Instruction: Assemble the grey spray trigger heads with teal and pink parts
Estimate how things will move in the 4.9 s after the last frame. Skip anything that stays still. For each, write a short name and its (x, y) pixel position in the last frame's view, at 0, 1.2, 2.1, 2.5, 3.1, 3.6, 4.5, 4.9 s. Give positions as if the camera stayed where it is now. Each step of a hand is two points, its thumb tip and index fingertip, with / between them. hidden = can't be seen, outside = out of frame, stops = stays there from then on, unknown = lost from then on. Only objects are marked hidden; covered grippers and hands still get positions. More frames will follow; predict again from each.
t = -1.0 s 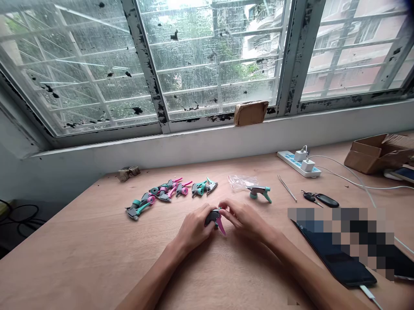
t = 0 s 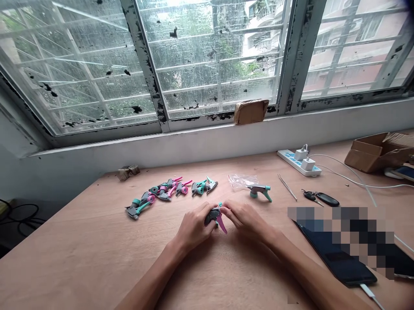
grey spray head with pink trigger: (215, 216) (213, 219) (210, 215) (211, 217) (212, 218) (213, 222) (220, 213) (220, 207)
pink nozzle cap: (221, 210) (220, 212) (218, 210) (218, 211) (219, 212) hidden hidden (230, 207)
left hand: (211, 221)/(219, 206) (212, 226)/(222, 212) (208, 220)/(217, 208) (209, 223)/(219, 213) (209, 220)/(218, 205) (212, 228)/(223, 227) (216, 217)/(223, 205) (218, 211)/(217, 195)
right hand: (221, 209)/(223, 215) (222, 213)/(218, 214) (218, 211)/(218, 213) (219, 214)/(220, 215) (219, 210)/(226, 224) (217, 215)/(223, 220) (214, 215)/(221, 218) (218, 205)/(225, 210)

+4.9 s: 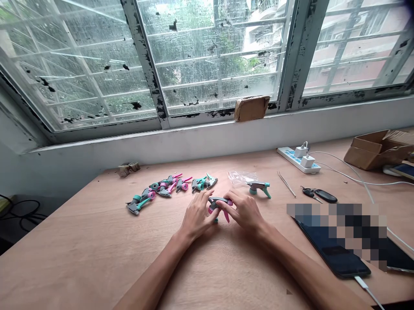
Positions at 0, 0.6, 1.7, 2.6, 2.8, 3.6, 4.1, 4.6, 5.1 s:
grey spray head with pink trigger: (219, 203) (240, 186) stops
grey spray head with teal trigger: (198, 184) (198, 184) (197, 184) (195, 194) (194, 194) (211, 197) (214, 200) stops
teal nozzle cap: hidden (210, 214) (218, 212) hidden hidden (226, 189) (224, 191) (223, 195) (225, 195)
pink nozzle cap: (230, 202) hidden (249, 188) (249, 188) (249, 188) hidden hidden hidden hidden
left hand: (218, 207)/(217, 191) (205, 199)/(201, 186) (207, 202)/(209, 190) (203, 195)/(198, 193) (200, 197)/(193, 185) (211, 206)/(215, 187) (217, 209)/(219, 191) (216, 210)/(219, 193) (215, 211)/(221, 195)
right hand: (218, 201)/(224, 205) (238, 184)/(243, 186) (221, 209)/(212, 207) (218, 204)/(219, 207) (220, 201)/(218, 202) (227, 192)/(223, 188) (225, 191)/(222, 190) (223, 197)/(221, 193) (230, 189)/(226, 202)

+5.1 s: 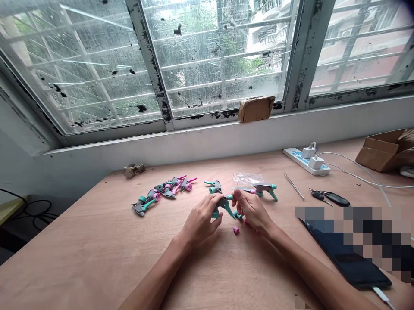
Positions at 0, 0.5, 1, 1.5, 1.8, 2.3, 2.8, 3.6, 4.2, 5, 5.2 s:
grey spray head with teal trigger: (221, 203) (219, 202) (220, 202) (219, 202) (220, 203) (220, 204) (222, 205) (227, 204) stops
left hand: (220, 213)/(226, 197) (219, 212)/(223, 196) (218, 212)/(223, 197) (217, 212)/(224, 196) (217, 214)/(225, 197) (217, 214)/(225, 197) (218, 214)/(227, 198) (230, 218)/(231, 195) (228, 220)/(232, 198) (229, 222)/(229, 198) (226, 219)/(228, 196)
right hand: (235, 191)/(232, 204) (228, 198)/(225, 196) (229, 200)/(225, 197) (226, 203)/(224, 194) (228, 200)/(226, 201) (227, 202)/(224, 200) (231, 198)/(229, 205) (242, 193)/(241, 203) (235, 196)/(239, 209) (234, 197)/(235, 206) (233, 197)/(234, 205)

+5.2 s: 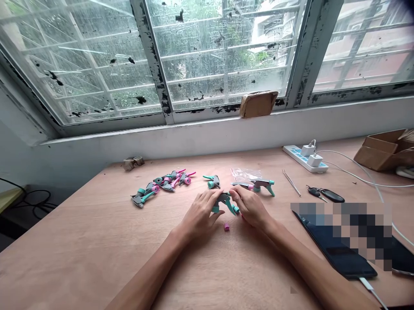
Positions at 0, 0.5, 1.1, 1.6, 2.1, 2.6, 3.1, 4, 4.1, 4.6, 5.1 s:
grey spray head with teal trigger: (223, 200) (224, 202) (221, 199) (223, 201) (226, 209) (228, 197) (224, 198) (220, 198) (221, 197) (224, 203) (224, 200)
left hand: (223, 212)/(225, 190) (223, 214)/(228, 192) (221, 213)/(225, 190) (226, 219)/(228, 192) (233, 227)/(231, 204) (220, 204)/(221, 193) (220, 204)/(219, 198) (217, 197)/(214, 204) (217, 198)/(213, 202) (220, 200)/(218, 213) (222, 201)/(219, 202)
right hand: (231, 191)/(231, 199) (230, 193)/(237, 210) (228, 194)/(226, 195) (230, 193)/(229, 197) (230, 190)/(239, 211) (239, 186)/(241, 201) (235, 185)/(243, 205) (230, 190)/(232, 204) (230, 189)/(231, 203) (231, 192)/(236, 206) (228, 189)/(232, 202)

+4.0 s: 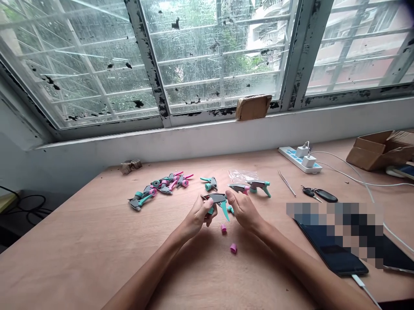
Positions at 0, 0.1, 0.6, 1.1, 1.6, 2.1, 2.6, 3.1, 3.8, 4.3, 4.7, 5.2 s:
grey spray head with teal trigger: (217, 200) (218, 199) (220, 204) (221, 202) (226, 191) (255, 179) (254, 184) (254, 186) stops
grey spray head with teal trigger: (211, 183) (211, 183) (211, 183) (211, 183) (211, 183) (211, 183) (211, 183) (211, 183) (210, 190) (211, 191) (211, 195) (215, 199)
teal nozzle cap: (229, 209) (229, 209) (229, 209) (229, 209) (229, 209) (229, 209) (229, 209) (229, 209) (229, 209) (228, 206) (224, 194) (223, 194)
left hand: (214, 199)/(212, 206) (214, 200)/(211, 204) (217, 202)/(215, 215) (219, 203)/(216, 204) (217, 200)/(218, 198) (216, 206)/(218, 197) (217, 208)/(219, 201) (216, 208)/(218, 202) (213, 199)/(214, 194) (205, 190)/(209, 190) (207, 188)/(209, 195) (214, 196)/(212, 198)
right hand: (227, 191)/(229, 205) (227, 191)/(228, 205) (228, 194)/(232, 208) (225, 191)/(229, 204) (230, 190)/(227, 186) (252, 176)/(252, 174) (249, 180)/(251, 181) (250, 181)/(250, 181) (228, 191)/(225, 194) (228, 209)/(225, 210) (226, 197)/(222, 199) (225, 192)/(222, 199)

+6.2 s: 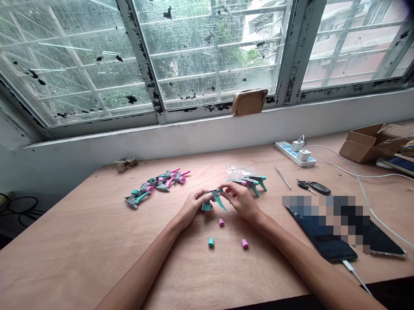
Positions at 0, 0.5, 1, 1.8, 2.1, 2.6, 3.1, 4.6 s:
right hand: (221, 192)/(218, 191) (220, 191)/(219, 185) (223, 190)/(222, 196) (222, 194)/(223, 198) (222, 193)/(221, 195) (221, 193)/(221, 195) (224, 193)/(218, 192) (222, 195)/(218, 193)

